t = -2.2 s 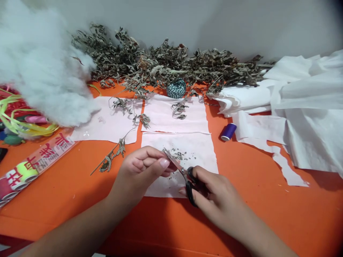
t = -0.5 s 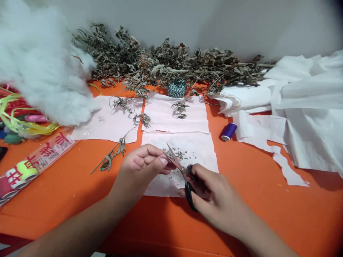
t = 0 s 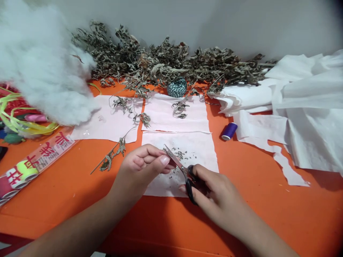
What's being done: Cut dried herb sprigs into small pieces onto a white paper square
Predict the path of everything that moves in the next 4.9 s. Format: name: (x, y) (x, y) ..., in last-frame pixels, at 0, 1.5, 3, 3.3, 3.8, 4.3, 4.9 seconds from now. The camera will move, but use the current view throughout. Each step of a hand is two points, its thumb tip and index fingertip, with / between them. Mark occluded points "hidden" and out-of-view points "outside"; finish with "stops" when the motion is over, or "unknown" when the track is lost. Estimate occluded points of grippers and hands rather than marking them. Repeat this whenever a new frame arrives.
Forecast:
black-handled scissors: (185, 171) (194, 160) (212, 157) (210, 159) (211, 159) (251, 155) (256, 157)
small dried herb piece: (168, 156) (174, 167) hidden hidden hidden hidden hidden
left hand: (170, 156)/(164, 161) (172, 163)/(169, 166) (168, 174)/(175, 176) (164, 161)/(169, 159) (164, 151)/(163, 152) (163, 150)/(160, 151) (164, 152)/(161, 154)
right hand: (186, 186)/(201, 191) (205, 174)/(205, 164) (230, 165)/(224, 158) (227, 167)/(220, 158) (230, 168)/(223, 157) (250, 162)/(273, 142) (248, 163)/(259, 148)

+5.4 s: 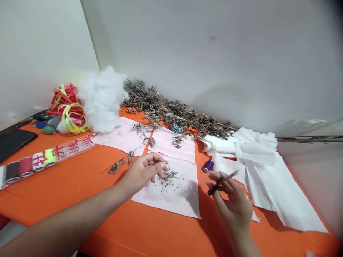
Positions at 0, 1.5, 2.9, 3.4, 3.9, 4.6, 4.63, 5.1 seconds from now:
left hand: (167, 163)/(164, 165) (172, 183)/(169, 182) stops

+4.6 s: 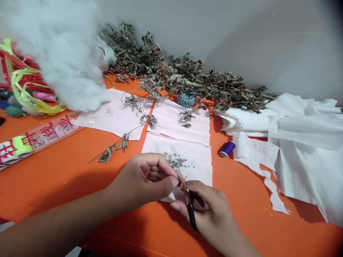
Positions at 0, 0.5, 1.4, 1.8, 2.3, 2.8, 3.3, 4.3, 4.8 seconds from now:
black-handled scissors: (188, 196) (189, 195) (190, 197) (189, 195) (195, 190) (193, 188) (190, 188) (190, 193) (189, 192)
small dried herb piece: (180, 178) (180, 178) (181, 179) (179, 178) (181, 176) (179, 167) (178, 166) (179, 172) (180, 173)
left hand: (180, 182)/(173, 181) (180, 182)/(173, 181) (182, 182)/(176, 182) (181, 181)/(175, 181) (183, 176)/(180, 175) (180, 169)/(178, 164) (179, 171)/(174, 156) (180, 178)/(180, 164) (179, 177)/(179, 166)
right hand: (175, 204)/(183, 198) (177, 201)/(184, 200) (175, 207)/(185, 199) (176, 202)/(183, 199) (181, 195)/(188, 194) (178, 195)/(186, 187) (177, 195)/(186, 189) (178, 200)/(183, 195) (177, 200)/(185, 200)

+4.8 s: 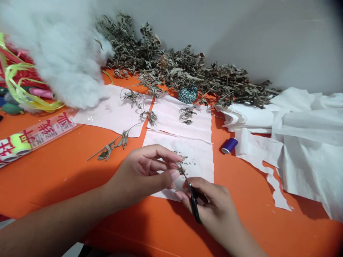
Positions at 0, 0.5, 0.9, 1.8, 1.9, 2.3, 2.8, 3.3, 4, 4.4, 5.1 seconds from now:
black-handled scissors: (190, 189) (190, 190) (190, 192) (189, 190) (189, 192) (190, 191) (190, 192) (191, 190) (195, 173) (196, 176) (201, 170)
left hand: (180, 174)/(180, 163) (181, 174)/(179, 163) (181, 174)/(178, 162) (182, 174)/(177, 164) (181, 174)/(177, 163) (182, 175)/(176, 165) (181, 174)/(178, 161) (182, 173)/(179, 159) (178, 190)/(189, 198) (174, 189)/(185, 197) (168, 171)/(181, 174)
right hand: (178, 198)/(186, 197) (177, 198)/(185, 196) (175, 202)/(184, 198) (176, 199)/(182, 195) (174, 205)/(181, 193) (176, 198)/(184, 196) (175, 202)/(183, 195) (178, 195)/(184, 194) (214, 179)/(201, 173) (211, 180)/(199, 173) (217, 178)/(207, 172)

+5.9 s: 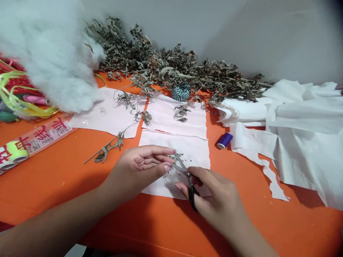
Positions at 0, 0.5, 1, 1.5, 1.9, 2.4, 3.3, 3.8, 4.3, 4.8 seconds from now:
right hand: (182, 182)/(187, 177) (180, 182)/(184, 177) (180, 183)/(183, 179) (179, 185)/(182, 181) (178, 186)/(182, 179) (185, 182)/(183, 181) (185, 182)/(182, 176) (192, 181)/(184, 177) (182, 183)/(184, 179) (189, 183)/(184, 179)

